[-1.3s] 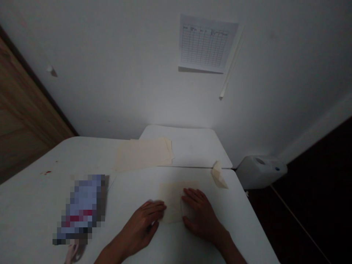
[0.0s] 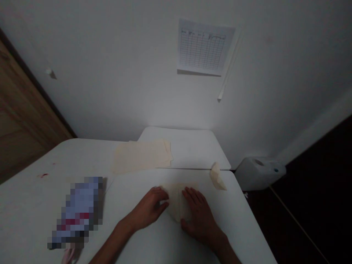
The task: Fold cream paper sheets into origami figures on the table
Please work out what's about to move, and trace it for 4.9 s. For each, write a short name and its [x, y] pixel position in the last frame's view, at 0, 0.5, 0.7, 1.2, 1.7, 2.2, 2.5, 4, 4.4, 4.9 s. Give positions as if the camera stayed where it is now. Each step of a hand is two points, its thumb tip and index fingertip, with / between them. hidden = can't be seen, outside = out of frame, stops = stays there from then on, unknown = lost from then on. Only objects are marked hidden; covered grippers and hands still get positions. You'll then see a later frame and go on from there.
left hand: [168, 202]/[170, 201] [174, 194]/[172, 198] [174, 194]/[172, 197] [174, 194]/[173, 196] [174, 194]/[173, 196] [174, 195]/[173, 195] [174, 195]/[173, 195] [171, 223]/[181, 220] stops
right hand: [186, 222]/[183, 193] [186, 221]/[183, 194] [186, 222]/[183, 195] [184, 223]/[180, 200] [183, 222]/[180, 199] [180, 212]/[179, 200] [181, 219]/[179, 199] [181, 223]/[179, 194] stops

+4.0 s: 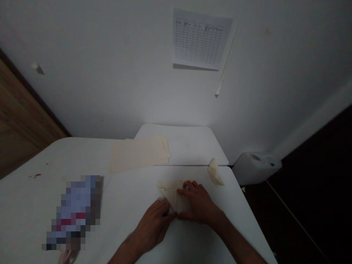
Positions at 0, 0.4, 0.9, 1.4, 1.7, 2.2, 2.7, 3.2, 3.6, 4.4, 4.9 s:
left hand: [169, 219]/[179, 216] [170, 219]/[179, 218] [170, 220]/[180, 217] [167, 215]/[176, 211] [164, 210]/[172, 207] [156, 200]/[162, 195] [154, 200]/[159, 193] [168, 224]/[179, 216] [169, 226]/[181, 218] [153, 201]/[160, 194] [154, 201]/[160, 194]
right hand: [179, 219]/[177, 191] [181, 219]/[178, 191] [179, 218]/[178, 191] [181, 220]/[178, 191] [181, 220]/[178, 192] [181, 220]/[178, 191] [181, 221]/[178, 192] [181, 220]/[178, 191] [179, 219]/[178, 192] [180, 218]/[174, 197] [171, 212]/[165, 205]

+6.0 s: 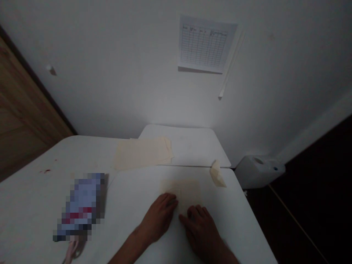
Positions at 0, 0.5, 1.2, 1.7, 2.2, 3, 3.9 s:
left hand: [171, 211]/[180, 204] [176, 203]/[182, 194] [173, 204]/[180, 192] [169, 204]/[176, 198] [175, 214]/[179, 209] [178, 209]/[179, 209] [170, 211]/[174, 199]
right hand: [188, 228]/[179, 218] [189, 227]/[180, 218] [198, 207]/[198, 192] [194, 203]/[190, 193] [191, 217]/[185, 206] [199, 207]/[188, 197] [196, 207]/[192, 211]

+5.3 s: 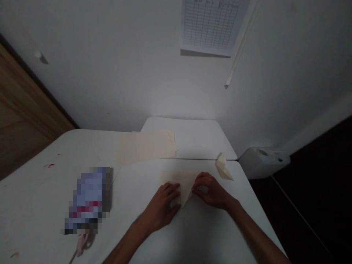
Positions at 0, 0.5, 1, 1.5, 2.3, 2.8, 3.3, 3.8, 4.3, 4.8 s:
left hand: [178, 206]/[182, 196] [178, 203]/[182, 205] [181, 204]/[183, 199] [181, 203]/[183, 201] [176, 201]/[184, 198] [180, 203]/[183, 200] [180, 203]/[183, 200] [180, 203]/[185, 198] stops
right hand: [194, 191]/[192, 191] [187, 184]/[185, 178] [187, 184]/[184, 176] [187, 183]/[184, 176] [186, 183]/[183, 177] [186, 183]/[183, 176] [186, 183]/[183, 177] [185, 183]/[183, 177] [190, 201]/[185, 200] [190, 215]/[181, 210]

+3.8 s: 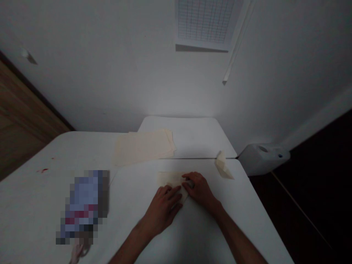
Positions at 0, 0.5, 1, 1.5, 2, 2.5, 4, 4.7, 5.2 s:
left hand: [180, 205]/[184, 199] [180, 204]/[184, 199] [177, 202]/[184, 198] [178, 203]/[184, 198] [180, 205]/[184, 198] [179, 205]/[183, 198] [169, 196]/[173, 182] [171, 188]/[170, 187] [173, 186]/[174, 182]
right hand: [185, 184]/[182, 178] [190, 202]/[184, 201] [190, 216]/[181, 212] [193, 210]/[184, 207] [191, 209]/[182, 203] [199, 195]/[192, 187] [183, 202]/[184, 190] [183, 208]/[184, 190] [183, 205]/[184, 190]

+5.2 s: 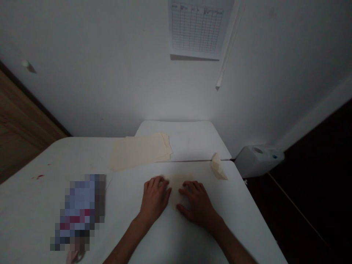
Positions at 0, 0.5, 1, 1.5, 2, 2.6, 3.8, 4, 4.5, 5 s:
left hand: [169, 189]/[170, 185] [175, 206]/[178, 190] [174, 206]/[178, 189] [175, 201]/[178, 189] [178, 205]/[178, 190] [177, 206]/[178, 189] [177, 209]/[178, 189] [177, 209]/[178, 189] [169, 193]/[179, 191] [169, 189]/[173, 178]
right hand: [179, 207]/[179, 193] [183, 199]/[178, 191] [184, 199]/[180, 189] [185, 200]/[179, 190] [182, 207]/[176, 198] [194, 192]/[191, 186] [195, 197]/[186, 192] [201, 189]/[193, 183] [187, 185]/[184, 175] [182, 189]/[179, 175]

